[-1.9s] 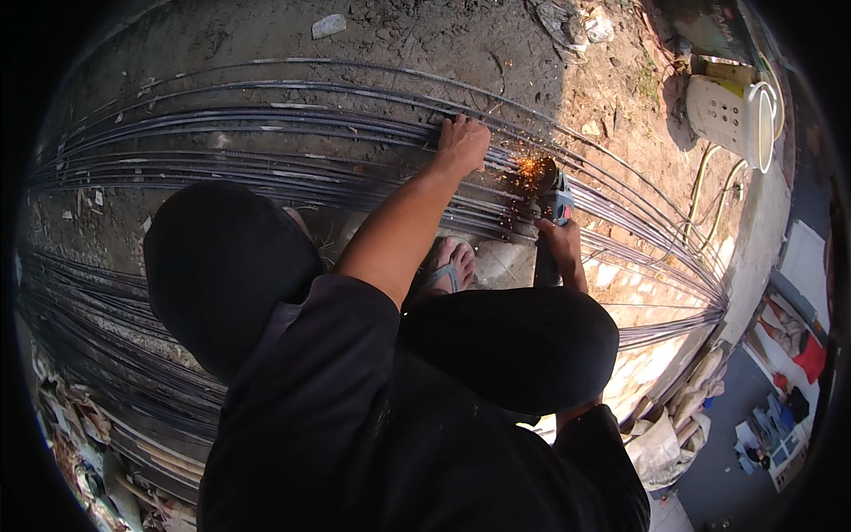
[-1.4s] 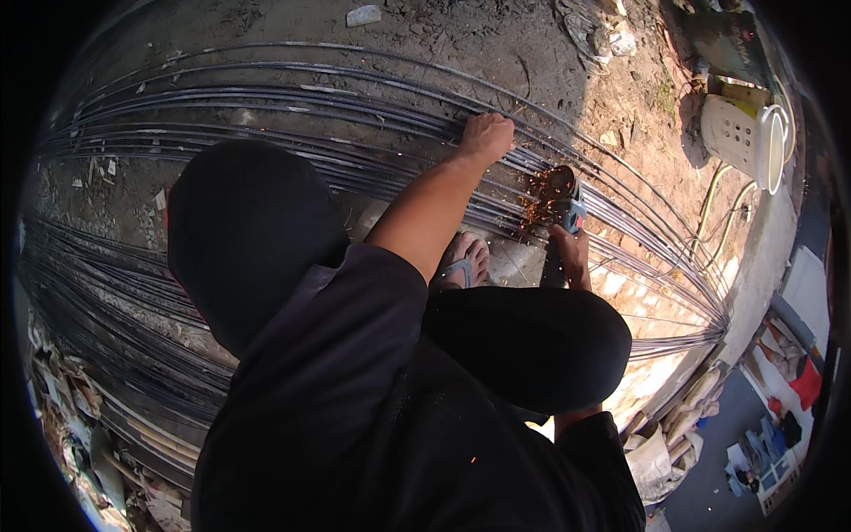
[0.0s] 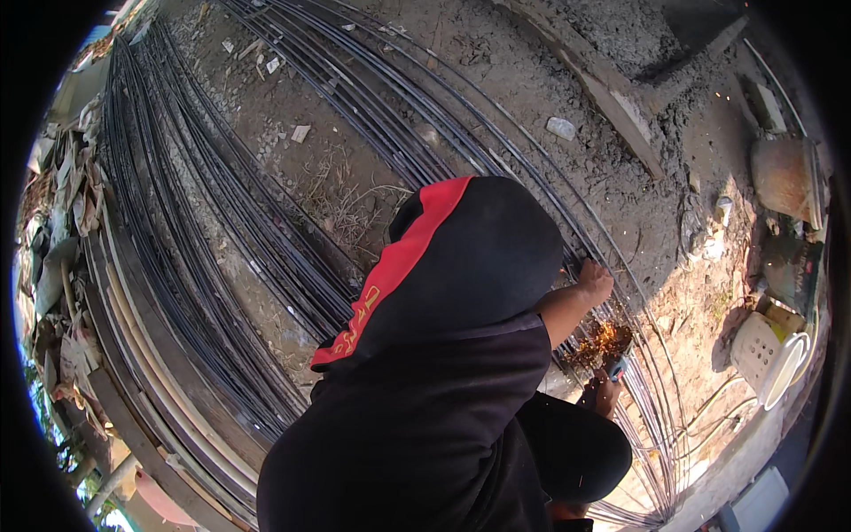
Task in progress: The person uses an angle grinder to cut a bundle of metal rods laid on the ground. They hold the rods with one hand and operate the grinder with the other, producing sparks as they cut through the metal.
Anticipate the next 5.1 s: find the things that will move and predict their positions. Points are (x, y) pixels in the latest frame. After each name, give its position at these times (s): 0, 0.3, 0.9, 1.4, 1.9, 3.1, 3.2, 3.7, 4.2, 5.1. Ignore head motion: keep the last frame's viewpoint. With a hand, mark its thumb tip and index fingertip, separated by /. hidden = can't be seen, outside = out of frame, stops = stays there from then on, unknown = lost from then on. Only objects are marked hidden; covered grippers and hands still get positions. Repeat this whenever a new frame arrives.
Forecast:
bundle of metal rods: (590, 285) (590, 284) (579, 283) stops

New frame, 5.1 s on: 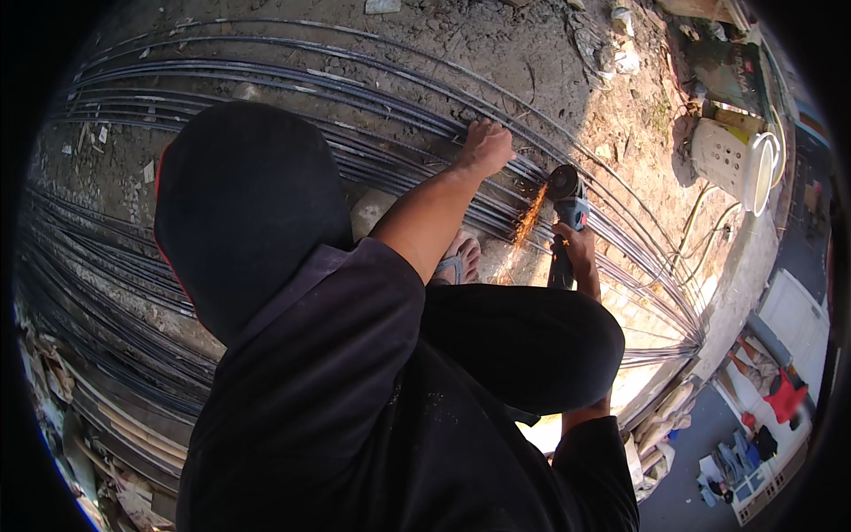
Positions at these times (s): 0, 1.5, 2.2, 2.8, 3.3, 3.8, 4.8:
blue angle grinder: (569, 210) (571, 205) (571, 205) (571, 205) (582, 241) (580, 240) (586, 248)
left hand: (513, 155)/(501, 144) (513, 156)/(500, 146) (514, 155)/(501, 145) (515, 154)/(501, 146) (520, 145)/(517, 135) (496, 165)/(502, 157) (518, 172)/(501, 164)
right hand: (557, 226)/(559, 232) (560, 224)/(561, 231) (561, 223)/(562, 229) (559, 225)/(562, 230) (569, 251)/(566, 258) (566, 254)/(564, 258) (569, 262)/(565, 265)

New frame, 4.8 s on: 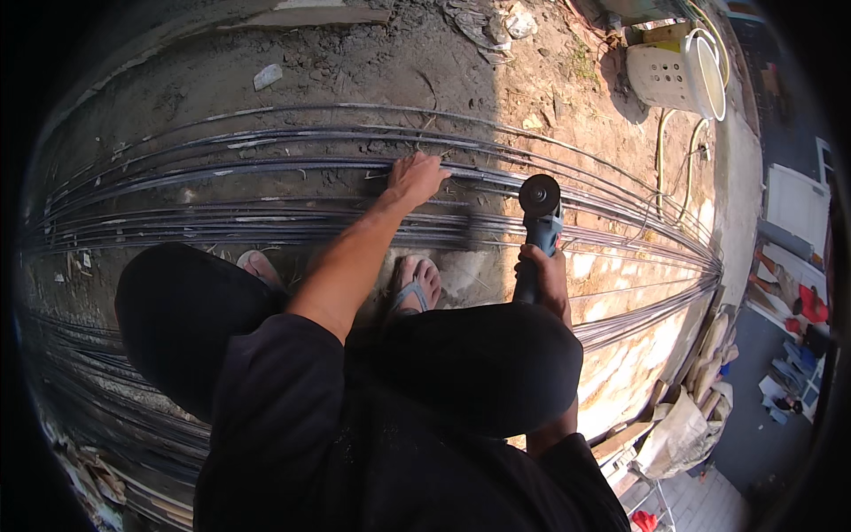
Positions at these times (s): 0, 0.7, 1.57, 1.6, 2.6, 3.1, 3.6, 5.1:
blue angle grinder: (541, 227) (520, 221) (509, 216) (509, 216) (509, 207) stops
bundle of metal rods: (415, 170) (411, 194) (417, 196) stops
right hand: (526, 249)/(527, 252) (509, 242)/(516, 243) (501, 238)/(508, 239) (501, 237)/(507, 239) (502, 231)/(509, 233) stops

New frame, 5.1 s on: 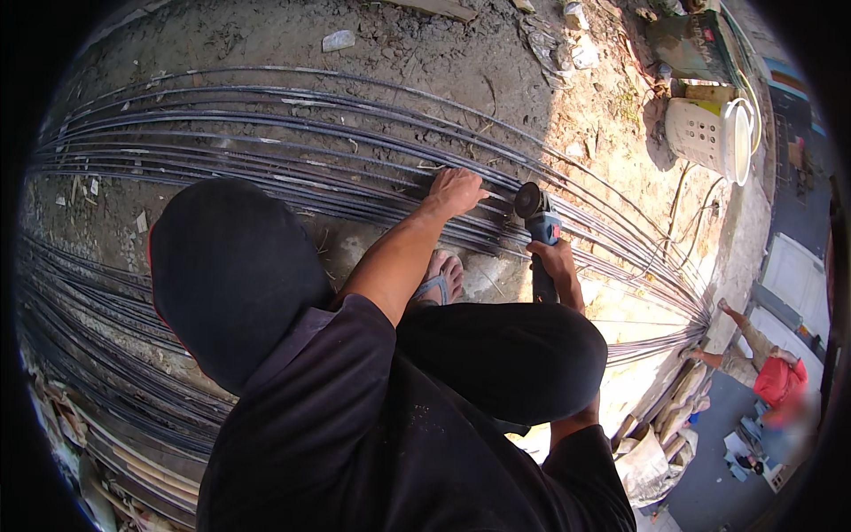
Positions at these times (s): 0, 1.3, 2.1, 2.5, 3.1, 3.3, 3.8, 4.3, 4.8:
blue angle grinder: (541, 225) (582, 265) (536, 240) (536, 237) stops
right hand: (531, 245)/(536, 251) (564, 279)/(563, 282) (523, 259)/(527, 262) (524, 255)/(529, 258) stops

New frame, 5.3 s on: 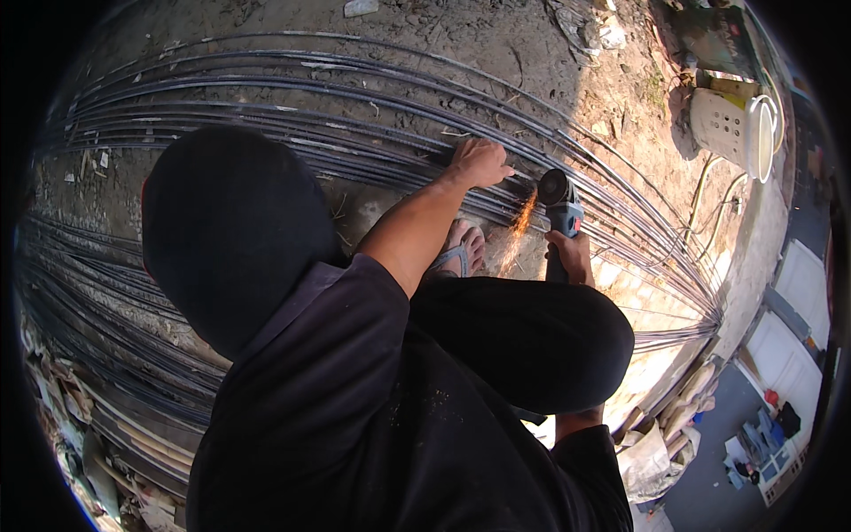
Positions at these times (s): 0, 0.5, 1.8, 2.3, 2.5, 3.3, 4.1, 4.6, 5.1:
blue angle grinder: (562, 215) (565, 211) (567, 224) (588, 250) (574, 247) (587, 242) (562, 200) stops
bundle of metal rods: (479, 161) (479, 161) (489, 146) (468, 125) (466, 125) (471, 130) stops
left hand: (511, 174)/(494, 167) (511, 173)/(495, 165) (520, 162)/(500, 157) (486, 136)/(486, 123) (485, 139)/(482, 123) (504, 150)/(484, 137) stops
right hand: (550, 234)/(554, 240) (552, 231)/(557, 236) (555, 240)/(554, 246) (571, 260)/(567, 264) (559, 261)/(559, 265) (570, 256)/(566, 260) (550, 218)/(554, 217) stops

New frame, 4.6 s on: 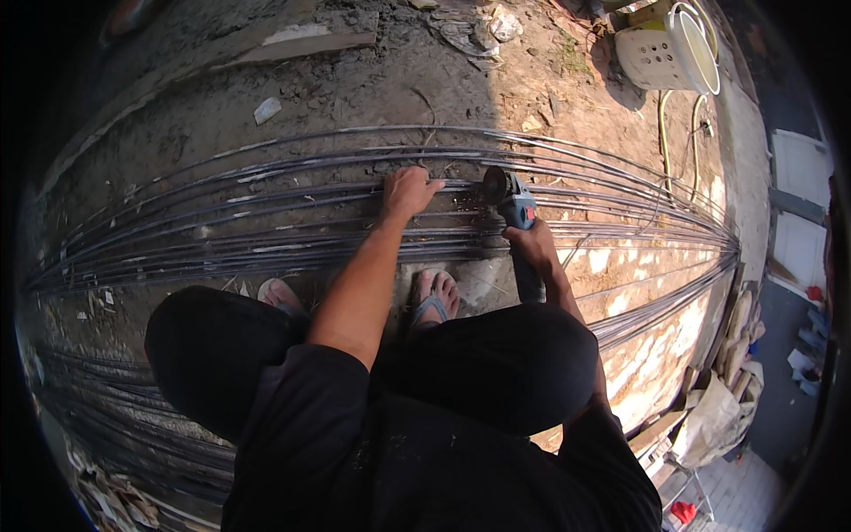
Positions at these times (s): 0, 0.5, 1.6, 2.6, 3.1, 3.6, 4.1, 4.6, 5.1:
right hand: (509, 232)/(516, 229) (510, 232)/(517, 230) (518, 212)/(522, 215) (516, 217)/(521, 219) stops

